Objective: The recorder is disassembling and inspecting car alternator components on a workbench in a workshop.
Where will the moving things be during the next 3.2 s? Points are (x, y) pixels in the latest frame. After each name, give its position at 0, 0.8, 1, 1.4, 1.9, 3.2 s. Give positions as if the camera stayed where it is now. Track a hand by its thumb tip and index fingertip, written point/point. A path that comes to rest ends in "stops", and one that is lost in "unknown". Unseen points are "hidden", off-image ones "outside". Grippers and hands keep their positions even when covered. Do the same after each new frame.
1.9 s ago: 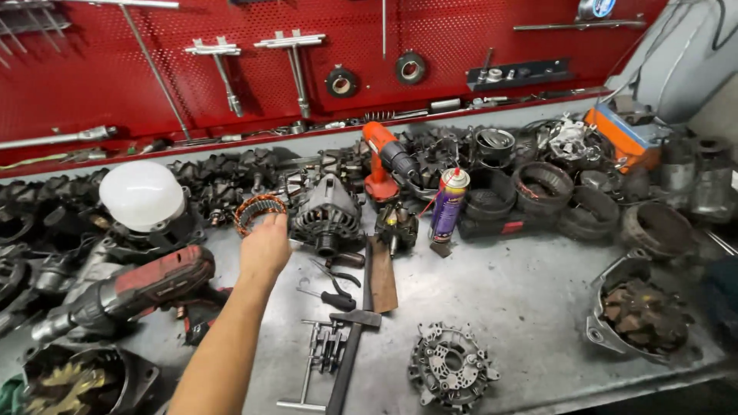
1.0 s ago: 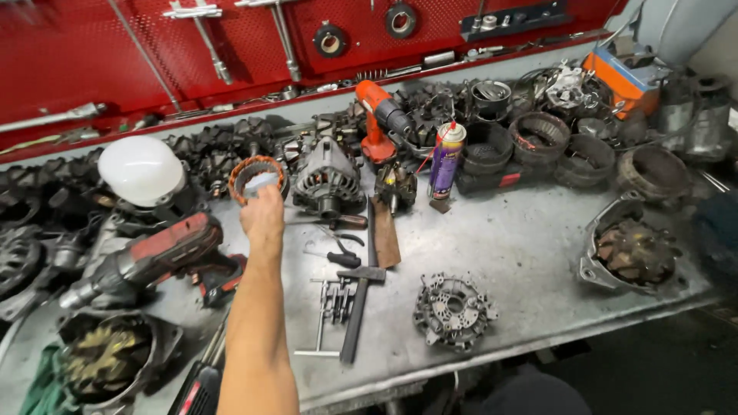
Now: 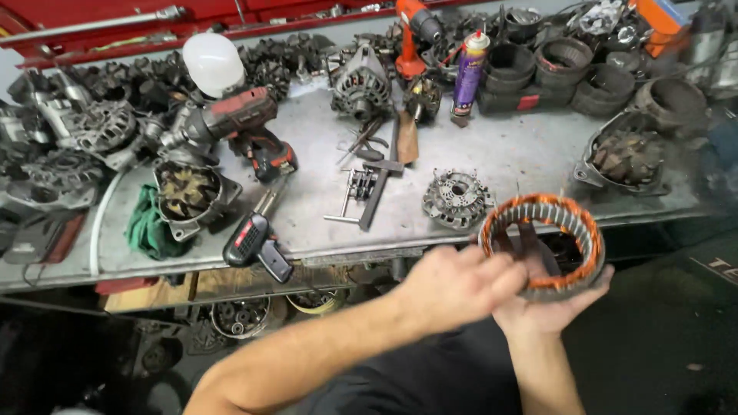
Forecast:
stator ring with copper windings: (542, 246) (495, 261) (495, 254) (515, 172) (496, 188) (405, 234)
left hand: (502, 273)/(517, 257) (456, 412)/(462, 391) (445, 395)/(451, 374) (418, 272)/(418, 257) (434, 229)/(423, 232) (373, 237)/(397, 239)
right hand: (602, 272)/(564, 221) (551, 270)/(465, 230) (557, 254)/(475, 215) (564, 172)/(509, 150) (530, 183)/(494, 170) (435, 229)/(430, 202)

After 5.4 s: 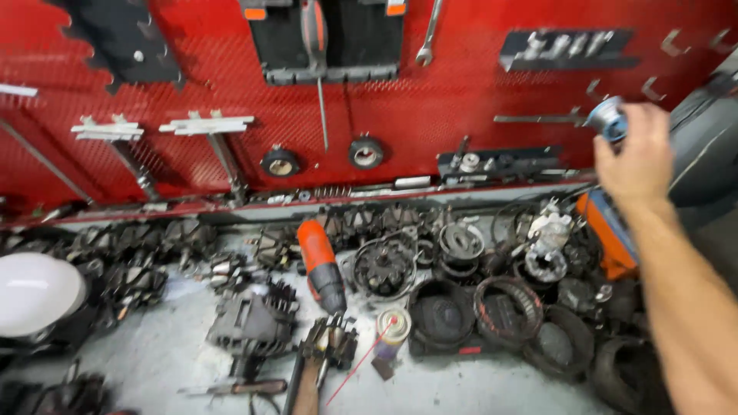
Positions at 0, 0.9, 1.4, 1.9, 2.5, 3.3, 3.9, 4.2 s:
blue spool of solder wire: (609, 120) outside outside outside outside outside outside outside
right hand: (605, 140)/(625, 106) outside outside outside outside outside outside outside

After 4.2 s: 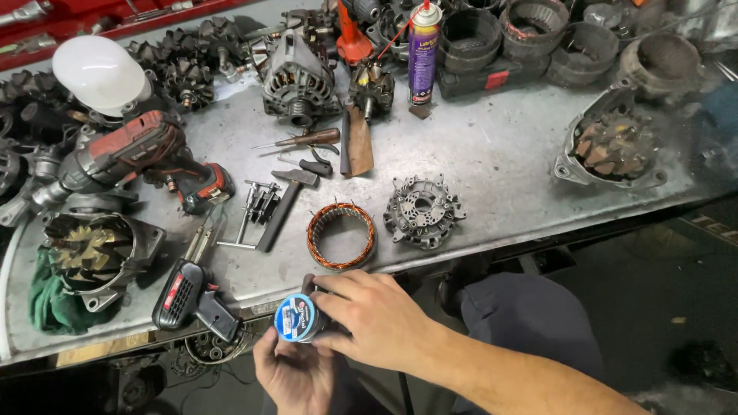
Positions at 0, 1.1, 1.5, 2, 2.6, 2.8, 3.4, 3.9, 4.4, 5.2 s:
stator ring with copper windings: (341, 236) (341, 236) (341, 236) (341, 236) (341, 236) (341, 236) (396, 254) (549, 306) (525, 304) (511, 308)
blue spool of solder wire: (300, 318) (317, 331) (362, 357) (329, 338) (277, 292) (261, 278) stops
left hand: (273, 330)/(286, 320) (311, 326)/(312, 308) (346, 349)/(362, 320) (322, 326)/(330, 316) (286, 272)/(269, 256) (342, 285)/(329, 258) (410, 321)/(411, 280) (536, 375)/(551, 343) (492, 246)/(490, 236) (546, 267)/(550, 230)
right hand: (321, 342)/(315, 299) (336, 323)/(351, 301) (338, 293)/(350, 281) (355, 255)/(368, 230) (406, 230)/(421, 209) (423, 219)/(439, 201) (447, 265)/(458, 203) (563, 318)/(598, 275) (545, 318)/(579, 274) (530, 321)/(560, 270)

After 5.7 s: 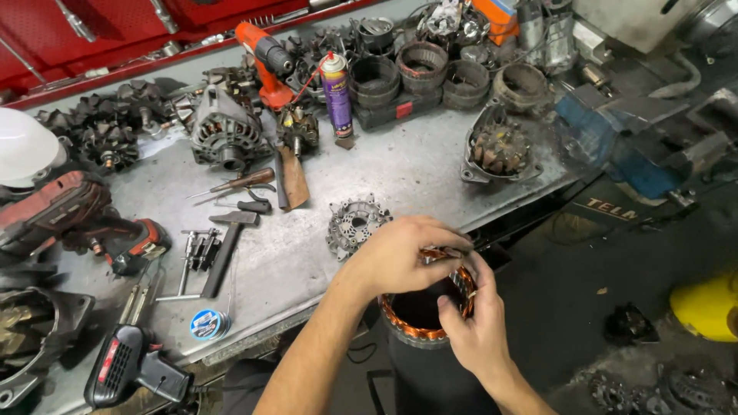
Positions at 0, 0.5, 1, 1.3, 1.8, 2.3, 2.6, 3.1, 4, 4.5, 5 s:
stator ring with copper windings: (428, 297) (432, 303) (428, 305) (431, 305) (431, 306) (428, 300) (428, 298) (428, 292) (428, 285) (479, 322) (505, 325)
left hand: (449, 263)/(461, 246) (477, 288)/(476, 266) (455, 295)/(465, 282) (463, 289)/(469, 279) (459, 299)/(473, 278) (461, 302)/(473, 283) (465, 297)/(469, 280) (464, 296)/(470, 284) (463, 323)/(445, 303) (496, 367)/(493, 360) (354, 281)/(350, 227)
right hand: (445, 303)/(465, 251) (435, 306)/(446, 277) (436, 308)/(465, 247) (437, 309)/(451, 257) (436, 310)/(454, 257) (438, 320)/(454, 254) (441, 321)/(458, 252) (438, 327)/(457, 251) (449, 329)/(466, 247) (536, 310)/(475, 249) (514, 291)/(464, 260)

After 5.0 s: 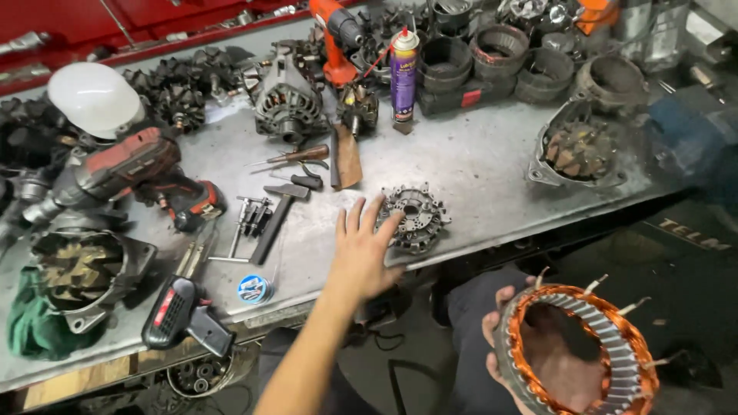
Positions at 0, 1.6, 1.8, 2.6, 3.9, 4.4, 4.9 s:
stator ring with copper windings: (577, 355) outside outside outside outside outside outside
round aluminium alternator rear housing: (414, 219) (537, 364) (558, 381) outside (568, 355) (561, 354) (562, 361)
left hand: (398, 271)/(402, 215) (505, 341)/(520, 348) (534, 373)/(520, 346) (511, 374)/(489, 343) (545, 348)/(488, 272) outside/(561, 413) outside/(552, 409)
right hand: (592, 318)/(534, 273) outside/(723, 360) outside outside outside outside outside

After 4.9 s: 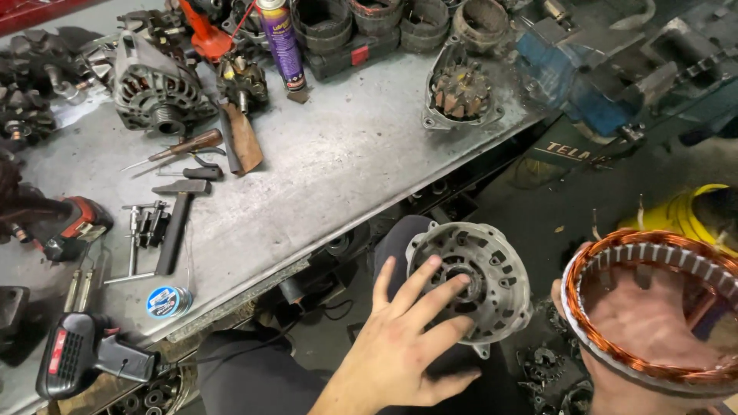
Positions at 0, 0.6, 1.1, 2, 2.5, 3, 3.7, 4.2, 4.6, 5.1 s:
stator ring with copper windings: (657, 309) (647, 297) (626, 303) (507, 297) (495, 301) (490, 298) (484, 298) stops
left hand: (469, 372)/(467, 328) outside (628, 377)/(578, 227) (476, 321)/(451, 226) (477, 328)/(449, 239) (465, 330)/(435, 247) (455, 328)/(429, 248) (460, 323)/(429, 248) (452, 315)/(430, 245) (451, 317)/(434, 244)
right hand: (733, 316)/(669, 245) outside/(721, 243) (613, 338)/(727, 284) (583, 354)/(576, 252) (510, 381)/(542, 266) (512, 368)/(529, 272) (502, 368)/(525, 277) (502, 367)/(521, 280) (494, 368)/(522, 285) (492, 370)/(527, 293)

